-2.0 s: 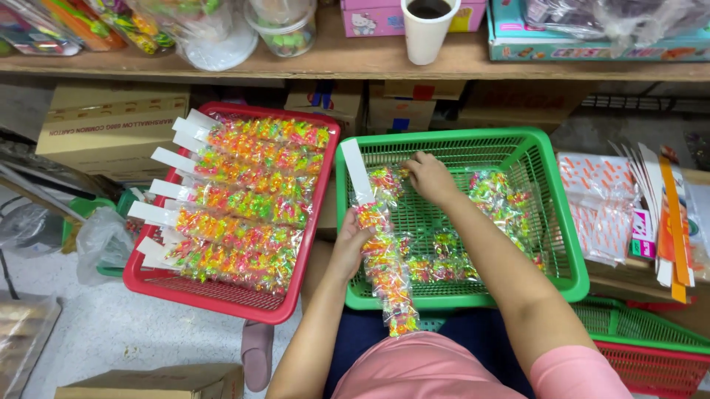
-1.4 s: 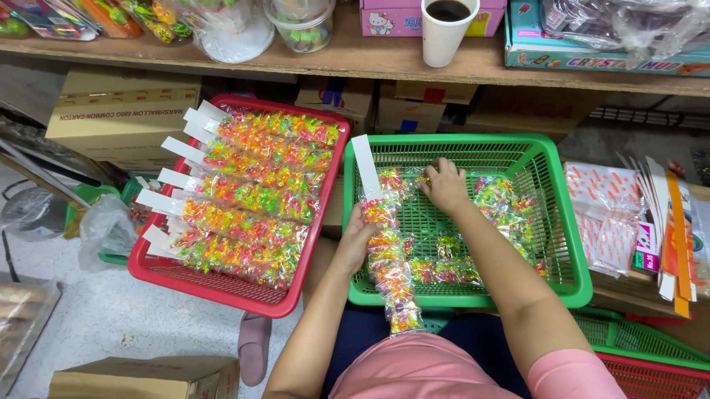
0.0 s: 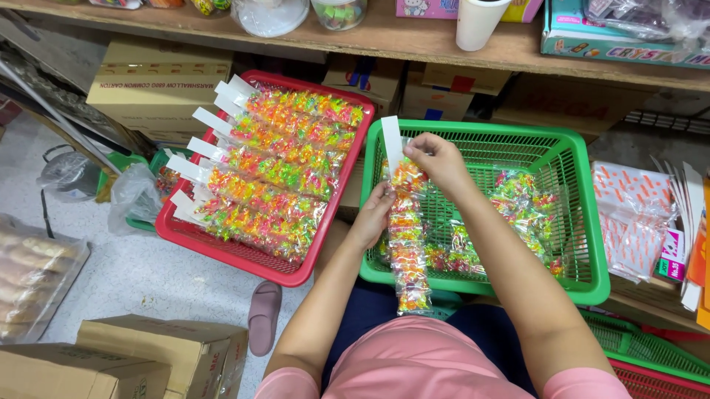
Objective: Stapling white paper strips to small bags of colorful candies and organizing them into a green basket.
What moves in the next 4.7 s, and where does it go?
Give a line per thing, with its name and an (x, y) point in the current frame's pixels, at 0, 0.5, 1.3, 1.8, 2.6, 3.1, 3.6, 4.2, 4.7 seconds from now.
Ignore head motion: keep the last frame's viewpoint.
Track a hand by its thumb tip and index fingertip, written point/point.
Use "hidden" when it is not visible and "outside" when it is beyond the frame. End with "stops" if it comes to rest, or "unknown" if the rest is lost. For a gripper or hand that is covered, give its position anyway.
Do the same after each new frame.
small bag of mostly orange candies: (408, 175) (392, 185) (393, 185) (393, 184) (394, 186) (397, 186) (403, 190) (393, 189) (394, 192)
small bag of pink and yellow candies: (413, 165) (413, 165) (413, 165) (413, 165) hidden hidden hidden (416, 165) (436, 156)
gray stapler: (506, 247) (506, 247) (506, 247) (508, 248) (409, 116) (407, 121) (450, 176) (476, 215) (476, 215)
left hand: (390, 193)/(392, 181) (387, 191)/(386, 186) (392, 189)/(391, 185) (392, 189)/(393, 184) (400, 190)/(397, 186) (407, 193)/(399, 187) (409, 196)/(403, 188) (393, 189)/(387, 176) (398, 192)/(393, 179)
right hand: (404, 152)/(408, 149) (386, 161)/(395, 165) (458, 168)/(465, 152) (502, 255)/(519, 245) (394, 113)/(403, 123) (391, 121)/(400, 130) (432, 186)/(442, 178) (424, 179)/(423, 173) (453, 131)/(453, 131)

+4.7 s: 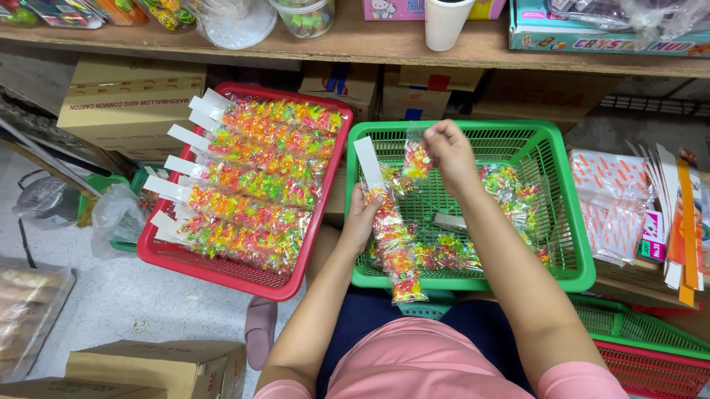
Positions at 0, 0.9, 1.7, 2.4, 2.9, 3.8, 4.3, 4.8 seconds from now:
white paper strip filled with candy bags: (389, 225) (389, 225) (390, 223) (390, 221) (385, 211) (389, 211) (415, 207) (419, 166)
small bag of pink and yellow candies: (416, 157) (374, 185) (381, 191) (378, 189) (379, 188) (386, 190) (408, 180) (423, 112)
gray stapler: (451, 223) (451, 223) (453, 222) (422, 145) (377, 132) (443, 191) (460, 212) (479, 235)
left hand: (381, 197)/(375, 184) (379, 189)/(373, 174) (375, 194)/(372, 181) (376, 193)/(371, 181) (379, 189)/(377, 178) (379, 198)/(378, 184) (412, 203)/(409, 172) (387, 110)/(426, 81)
right hand: (429, 132)/(430, 133) (376, 170)/(379, 167) (458, 237)/(466, 212) (419, 130)/(427, 128) (372, 120)/(384, 119) (428, 192)/(443, 188) (439, 193)/(422, 200) (449, 234)/(438, 210)

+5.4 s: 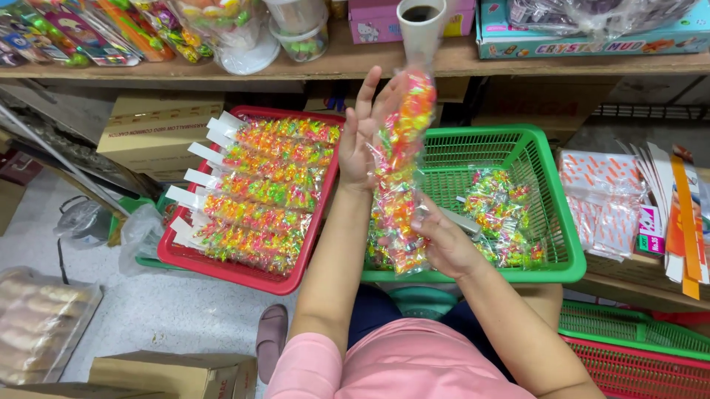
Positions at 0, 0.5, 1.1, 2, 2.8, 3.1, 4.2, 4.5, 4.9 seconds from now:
white paper strip filled with candy bags: (399, 172) (450, 205) (393, 182) (386, 173) (398, 175) (400, 174) (288, 221) (230, 238) (225, 249)
small bag of pink and yellow candies: (413, 100) (399, 117) (385, 134) (367, 120) (380, 129) (387, 143) hidden hidden hidden
left hand: (351, 108)/(378, 72) (460, 237)/(480, 153) (352, 112)/(386, 96) (350, 106)/(379, 88) (362, 114)/(391, 109) (365, 126)/(399, 121) (220, 210)/(238, 189) (150, 219)/(167, 206) (160, 254)/(134, 255)
right hand: (412, 222)/(403, 189) (442, 238)/(448, 242) (423, 246)/(420, 220) (422, 249)/(412, 225) (419, 258)/(427, 221) (414, 250)/(438, 194) (371, 268)/(357, 254) (303, 258)/(300, 242) (324, 235)/(318, 221)

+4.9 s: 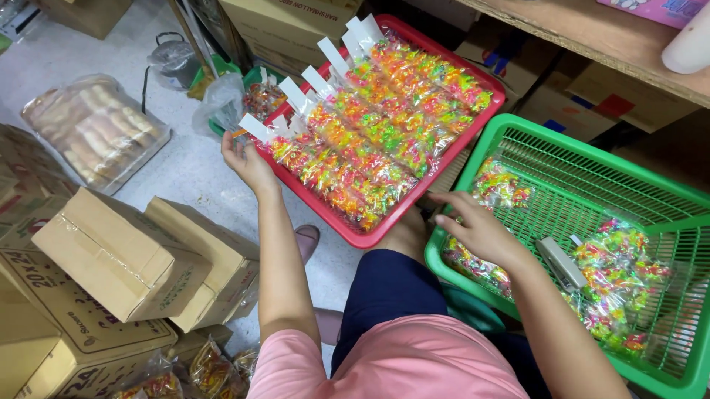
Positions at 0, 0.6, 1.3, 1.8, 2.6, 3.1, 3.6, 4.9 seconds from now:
gray stapler: (561, 264) (561, 264) (561, 264) (561, 264) (561, 264) (561, 264) (553, 256) (562, 235)
long white paper strip with orange back: hidden hidden outside outside (599, 240) (471, 157) (476, 164) (472, 180)
left hand: (251, 144)/(227, 133) (348, 128)/(339, 109) (496, 160)/(507, 150) (514, 163)/(521, 154) (550, 266)/(560, 258) (461, 224)/(465, 219) (463, 223)/(466, 219) (456, 223)/(469, 216)
right hand: (436, 219)/(431, 198) (650, 346)/(639, 323) outside outside (519, 300)/(542, 279) (507, 262)/(501, 233) (554, 265)/(563, 259) (550, 320)/(541, 280)

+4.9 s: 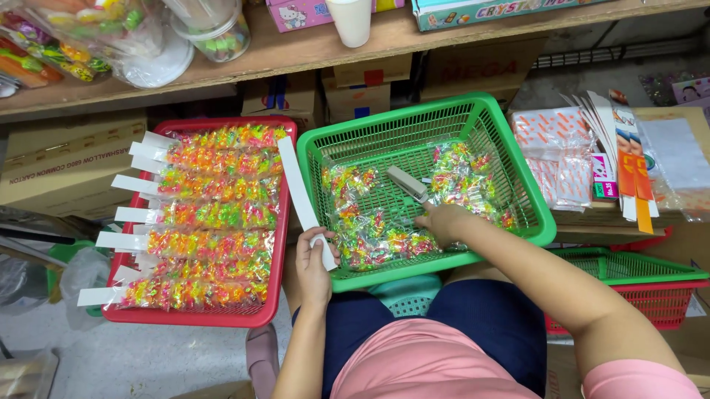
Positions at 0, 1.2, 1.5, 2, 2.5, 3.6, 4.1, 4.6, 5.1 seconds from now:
long white paper strip with orange back: (303, 203) (378, 152) (406, 176) (377, 169) (362, 168) (327, 155) (352, 152) (356, 149) (344, 145)
small bag of red and green candies: (425, 239) (417, 258) (423, 253) (409, 258) (393, 255) (370, 240) (397, 238) (403, 244) (388, 240)
left hand: (318, 241)/(323, 229) (413, 227)/(422, 201) (412, 244)/(411, 216) (394, 245)/(395, 221) (378, 245)/(382, 220) (356, 234)/(354, 203) (385, 233)/(386, 202) (391, 235)/(393, 206) (373, 233)/(375, 204)
right hand: (444, 251)/(420, 228) (412, 230)/(415, 225) (421, 226)/(421, 224) (406, 230)/(407, 230) (395, 233)/(395, 230) (401, 188)/(409, 173) (409, 172)/(406, 157) (404, 191)/(402, 187) (388, 174)/(396, 164)

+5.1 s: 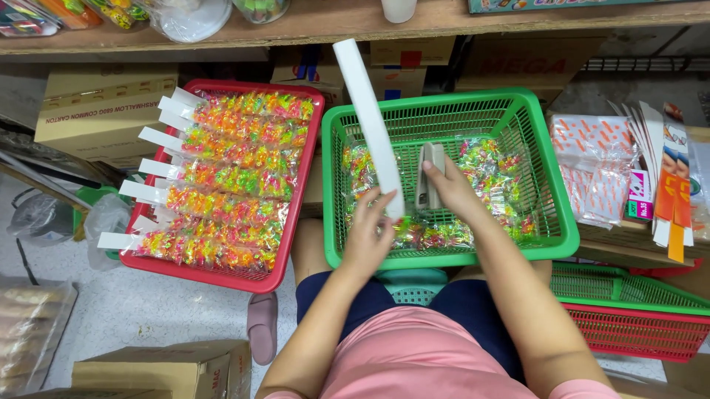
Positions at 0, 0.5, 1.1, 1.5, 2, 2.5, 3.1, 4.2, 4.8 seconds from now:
gray stapler: (429, 175) (438, 192) (448, 213) stops
long white paper strip with orange back: (373, 127) (346, 146) (361, 127) (359, 139) (375, 128) (381, 134) (371, 118) (374, 139) (368, 126)
small bag of red and green candies: (403, 231) (362, 219) (372, 195) (382, 202) (399, 208) (405, 210) (402, 210) stops
small bag of orange and green candies: hidden hidden (408, 208) (414, 195) (388, 186) (400, 190) (395, 185) (396, 186) (390, 186)
left hand: (389, 221)/(395, 193) (347, 199)/(343, 180) (361, 175)/(362, 169) (366, 179)/(373, 172) (394, 180)/(399, 177) (405, 196)/(388, 174) (401, 194)/(387, 169) (400, 190)/(381, 175) (397, 191)/(378, 174)
right hand: (413, 163)/(423, 154) (418, 217)/(401, 207) (420, 201)/(415, 198) (411, 171)/(404, 177) (379, 174)/(368, 164) (397, 163)/(405, 133) (411, 158)/(407, 153) (413, 201)/(416, 202) (425, 187)/(431, 191)

